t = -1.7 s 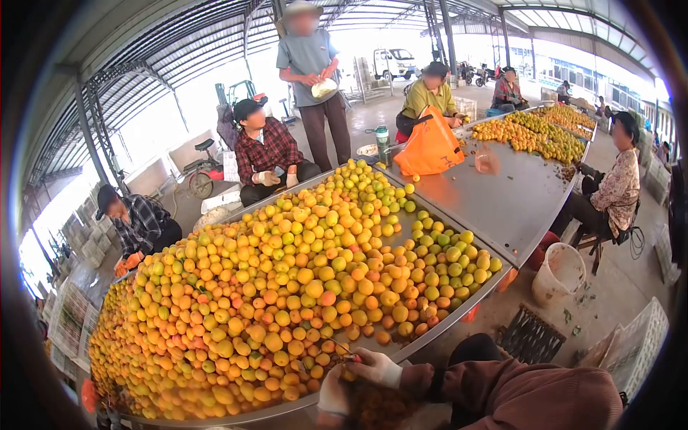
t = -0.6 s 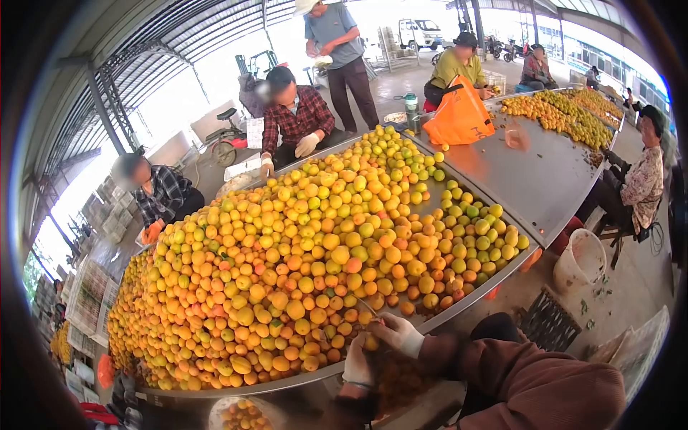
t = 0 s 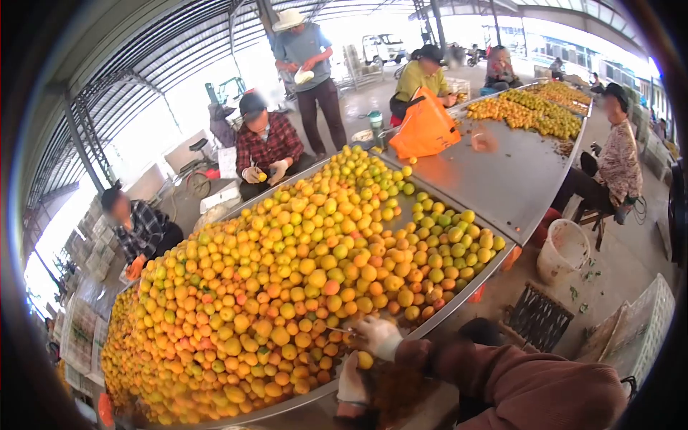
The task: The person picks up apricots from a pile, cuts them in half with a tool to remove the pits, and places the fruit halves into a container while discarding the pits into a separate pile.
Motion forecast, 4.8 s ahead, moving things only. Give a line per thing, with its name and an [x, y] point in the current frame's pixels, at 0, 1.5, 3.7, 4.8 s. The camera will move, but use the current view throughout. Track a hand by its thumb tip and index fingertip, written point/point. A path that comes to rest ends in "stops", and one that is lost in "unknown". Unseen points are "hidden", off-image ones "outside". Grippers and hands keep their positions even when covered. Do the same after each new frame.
small red-handled knife: [346, 332] [381, 345] [345, 327] [340, 344]
yellow-orange apricot: [364, 360] [368, 358] [340, 350] [337, 354]
left hand: [362, 356]/[364, 354] [351, 349]/[372, 350] [325, 346]/[340, 337] [325, 352]/[342, 345]
right hand: [353, 338]/[356, 330] [323, 44]/[316, 93] [353, 341]/[351, 340] [351, 353]/[354, 355]

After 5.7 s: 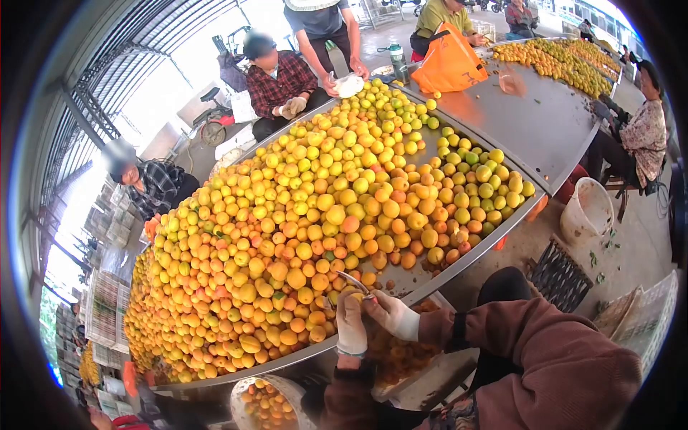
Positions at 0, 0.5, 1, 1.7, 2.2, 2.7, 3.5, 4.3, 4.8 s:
small red-handled knife: [361, 288] [355, 289] [358, 298] [360, 306] [359, 302] [360, 303] [360, 299] [374, 265] [375, 267]
yellow-orange apricot: [351, 298] [336, 296] [344, 296] [342, 301] [338, 294] [342, 296] [328, 300] [370, 303] [378, 300]
left hand: [350, 298]/[360, 296] [318, 296]/[340, 286] [325, 299]/[345, 283] [321, 302]/[344, 296] [340, 296]/[345, 286] [338, 298]/[332, 290] [314, 302]/[333, 291] [356, 300]/[373, 297] [374, 324]/[369, 313]
right hand: [367, 305]/[366, 305] [363, 306]/[366, 300] [362, 312]/[363, 303] [365, 312]/[366, 301] [361, 312]/[359, 298] [357, 314]/[363, 302] [364, 310]/[371, 301] [371, 276]/[368, 275] [367, 280]/[371, 283]

